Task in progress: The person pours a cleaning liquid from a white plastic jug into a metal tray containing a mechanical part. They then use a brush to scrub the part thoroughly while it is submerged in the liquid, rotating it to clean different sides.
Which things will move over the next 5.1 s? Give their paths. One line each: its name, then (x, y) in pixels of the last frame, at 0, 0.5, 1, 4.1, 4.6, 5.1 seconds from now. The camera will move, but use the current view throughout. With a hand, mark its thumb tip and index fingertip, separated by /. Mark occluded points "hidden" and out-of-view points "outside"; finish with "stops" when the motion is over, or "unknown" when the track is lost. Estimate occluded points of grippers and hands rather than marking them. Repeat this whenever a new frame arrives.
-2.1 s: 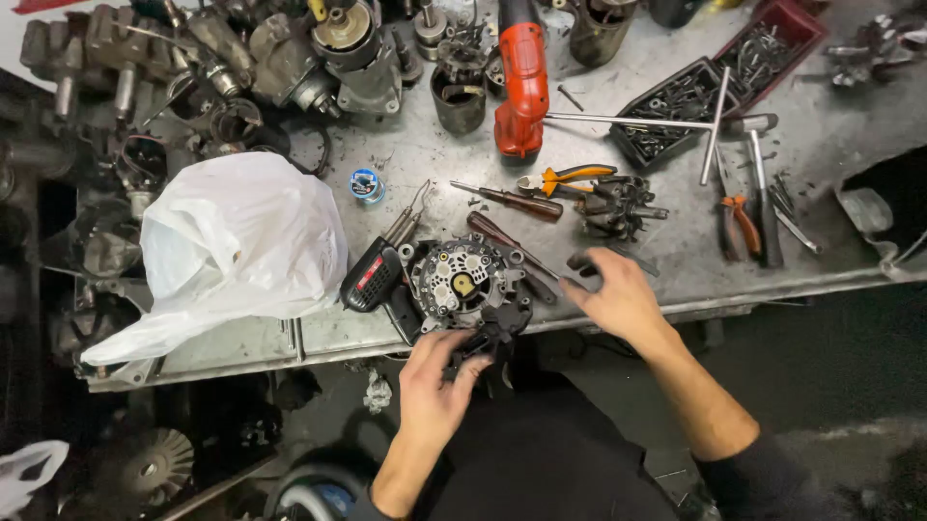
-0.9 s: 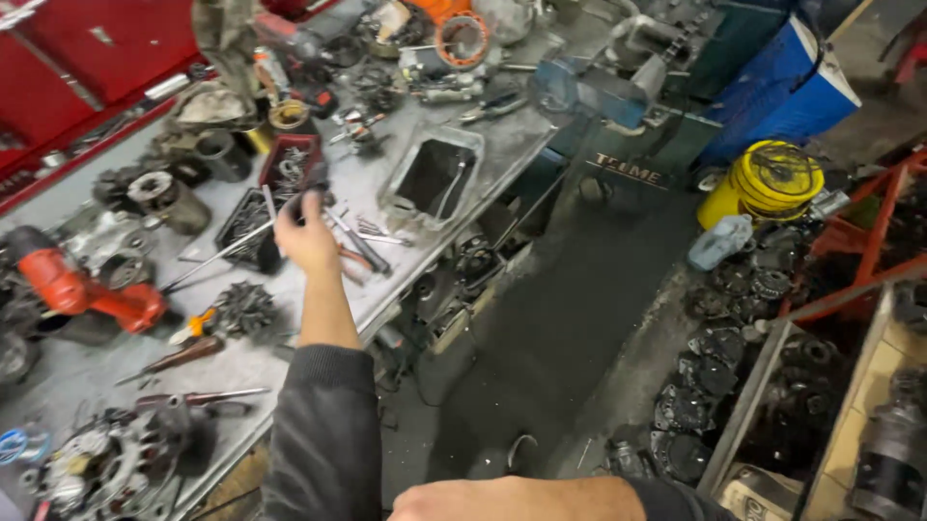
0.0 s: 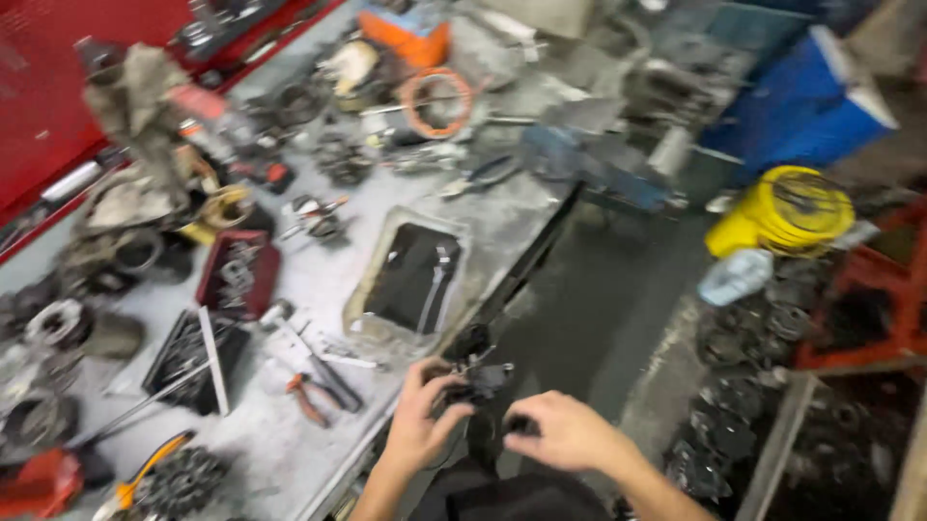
black alternator regulator part: (472, 385) (379, 363) (380, 334) (275, 218) (282, 316) (304, 315)
white plastic jug: (736, 276) (736, 276) (736, 276) (662, 292) (497, 179) (470, 146)
brush with twisted wire handle: (435, 287) (441, 293) (448, 263) (410, 220) stops
left hand: (461, 404)/(450, 378) (403, 380)/(384, 361) (385, 359)/(366, 345) (278, 239)/(267, 232) (288, 349)/(273, 337) (306, 338)/(290, 333)
right hand: (506, 445)/(508, 423) (448, 317)/(436, 309) (460, 271)/(454, 268) (707, 322)/(711, 307) (558, 163)/(558, 136) (517, 169)/(528, 118)

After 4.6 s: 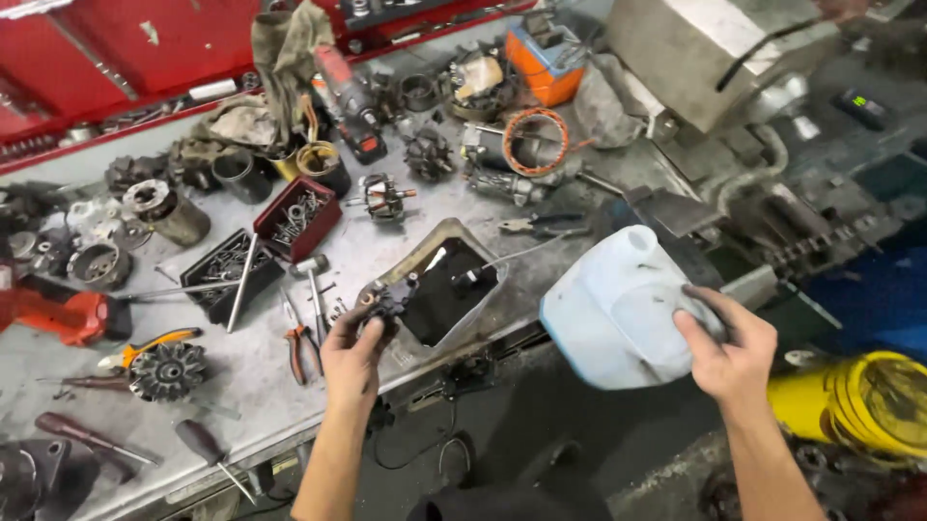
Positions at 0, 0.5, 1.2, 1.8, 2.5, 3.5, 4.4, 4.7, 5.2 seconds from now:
black alternator regulator part: (385, 300) (399, 305) (443, 302) (474, 305) (472, 305) (476, 304) (470, 310) (467, 308) (466, 316)
white plastic jug: (626, 314) (618, 256) (605, 296) (541, 308) (528, 300) stops
left hand: (376, 328)/(370, 312) (391, 325)/(381, 314) (443, 312)/(418, 296) (474, 317)/(462, 295) (476, 317)/(465, 295) (477, 311)/(468, 295) (462, 308)/(458, 302) (457, 311)/(454, 306) (458, 311)/(462, 314)
right hand: (682, 319)/(695, 297) (640, 295)/(674, 258) (631, 355)/(702, 285) (580, 355)/(594, 264) (568, 342)/(567, 250) (564, 343)/(550, 252) (573, 346)/(561, 253) stops

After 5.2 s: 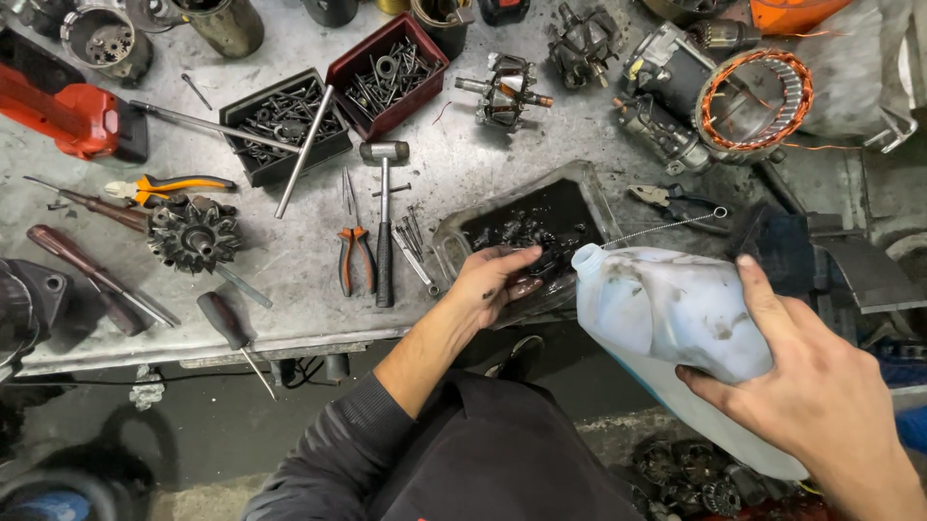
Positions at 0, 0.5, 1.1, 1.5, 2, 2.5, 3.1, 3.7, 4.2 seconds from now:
black alternator regulator part: (539, 258) (545, 264) (549, 264) (542, 261) (543, 261) (540, 261) (544, 265) (535, 247) (518, 235)
white plastic jug: (681, 333) (668, 336) (669, 335) (669, 335) (665, 333) (677, 333) (755, 333) (863, 296) (792, 255)
left hand: (533, 250)/(532, 250) (533, 248)/(543, 255) (537, 248)/(547, 258) (529, 244)/(542, 259) (528, 244)/(540, 263) (523, 242)/(536, 263) (525, 247)/(531, 258) (535, 256)/(528, 251) (523, 255)/(502, 229)
right hand: (687, 385)/(748, 261) (677, 390)/(727, 266) (684, 394)/(724, 264) (687, 396)/(728, 269) (679, 392)/(718, 266) (688, 393)/(733, 266) (764, 387)/(848, 306) (816, 352)/outside (737, 313)/(858, 336)

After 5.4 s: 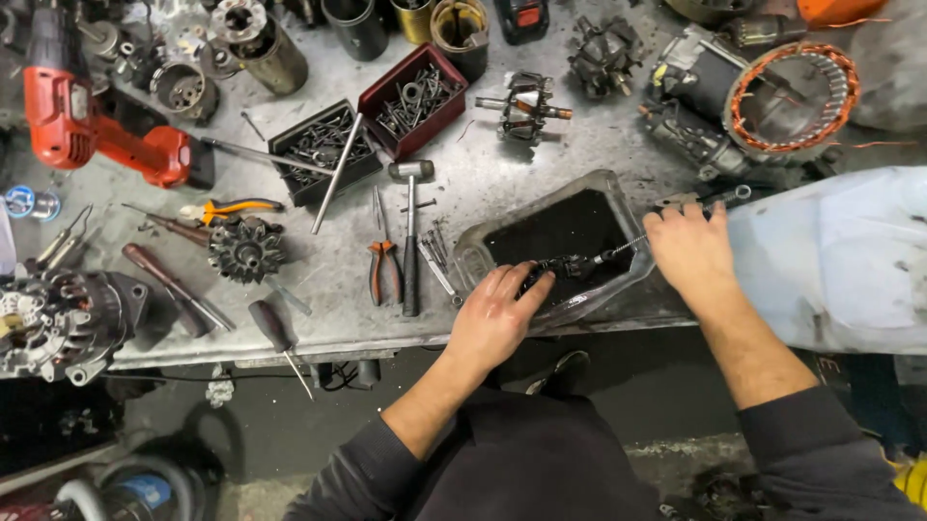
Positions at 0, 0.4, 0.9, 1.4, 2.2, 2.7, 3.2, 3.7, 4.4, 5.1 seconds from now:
black alternator regulator part: (545, 272) (518, 270) (535, 268) (531, 273) (510, 265) (520, 277) (524, 274) (506, 262) (503, 253) (500, 255)
brush with twisted wire handle: (649, 234) (647, 221) (656, 310) (638, 318) (634, 306) (631, 326) (623, 319) (625, 342) (634, 336) (636, 323)
left hand: (524, 305)/(547, 271) (526, 289)/(510, 260) (550, 290)/(532, 258) (539, 294)/(517, 247) (529, 277)/(517, 248) (533, 279)/(514, 252) (531, 274)/(515, 243) (522, 266)/(505, 243) (508, 253)/(492, 238) (507, 259)/(496, 243)
right hand: (662, 233)/(662, 228) (672, 236)/(669, 235) (623, 298)/(623, 273) (616, 322)/(592, 291) (607, 304)/(603, 301) (601, 325)/(576, 286) (594, 317)/(579, 279) (590, 337)/(574, 302) (594, 332)/(577, 301) (597, 320)/(582, 286)

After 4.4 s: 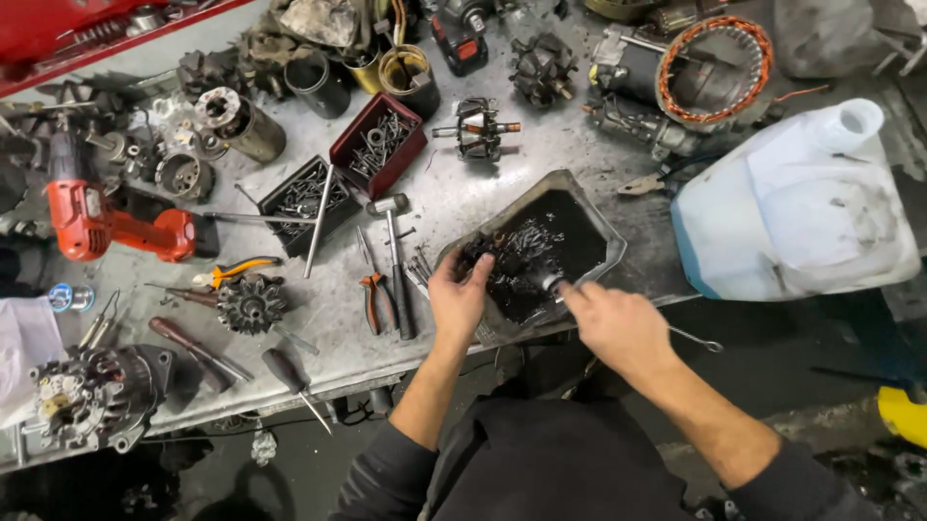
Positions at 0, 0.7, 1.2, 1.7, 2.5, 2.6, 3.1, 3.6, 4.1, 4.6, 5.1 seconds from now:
black alternator regulator part: (485, 256) (483, 259) (494, 259) (504, 269) (504, 268) (508, 265) (500, 257) (480, 243) (509, 276) (499, 268) (508, 261)
brush with twisted wire handle: (614, 305) (610, 291) (588, 299) (598, 283) (636, 274) (623, 285) (601, 301) (604, 304) (616, 293) (622, 272) (610, 262)
left hand: (488, 255)/(474, 245) (490, 261)/(478, 249) (489, 261)/(481, 254) (512, 281)/(491, 258) (496, 274)/(496, 267) (495, 274)/(496, 270) (507, 279)/(497, 260) (490, 260)/(483, 252) (488, 266)/(503, 253) (479, 259)/(492, 264) (480, 266)/(511, 275)
right hand: (581, 311)/(560, 285) (579, 298)/(559, 269) (566, 302)/(544, 270) (566, 295)/(545, 267) (593, 272)/(580, 242) (585, 277)/(571, 250) (570, 301)/(553, 273) (557, 304)/(552, 283) (576, 282)/(568, 262) (580, 266)/(570, 247) (582, 264)/(582, 267)

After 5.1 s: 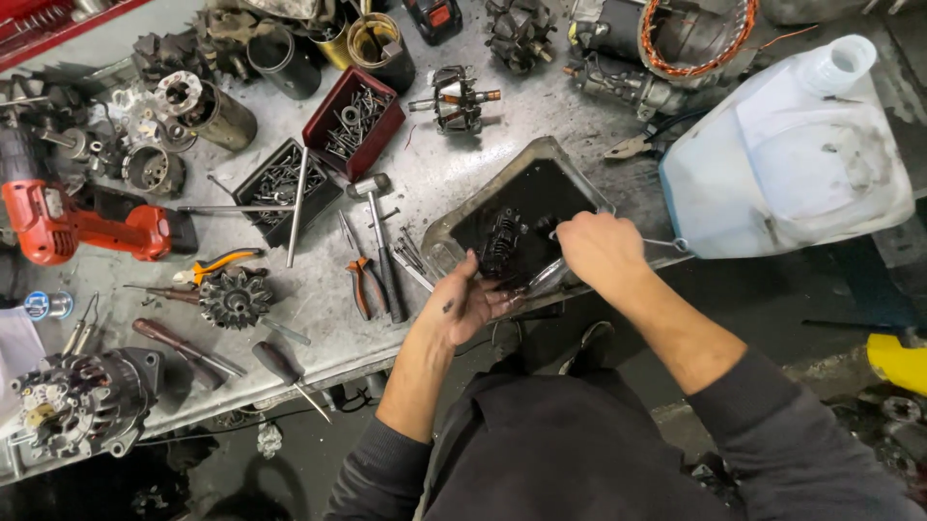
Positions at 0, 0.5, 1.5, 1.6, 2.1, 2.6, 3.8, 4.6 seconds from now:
brush with twisted wire handle: (604, 237) (571, 272) (578, 269) (573, 278) (590, 259) (581, 265) (604, 264) (593, 263)
left hand: (472, 249)/(503, 257) (475, 242)/(492, 246) (472, 235)/(485, 237) (469, 231)/(483, 234) (471, 236)/(484, 235) (481, 240)/(490, 241) (486, 255)/(480, 249) (471, 241)/(488, 238)
right hand: (575, 242)/(575, 245) (537, 276)/(518, 246) (534, 271)/(523, 260) (534, 279)/(523, 266) (544, 262)/(530, 240) (536, 262)/(526, 249) (562, 269)/(544, 247) (544, 264)/(529, 245)

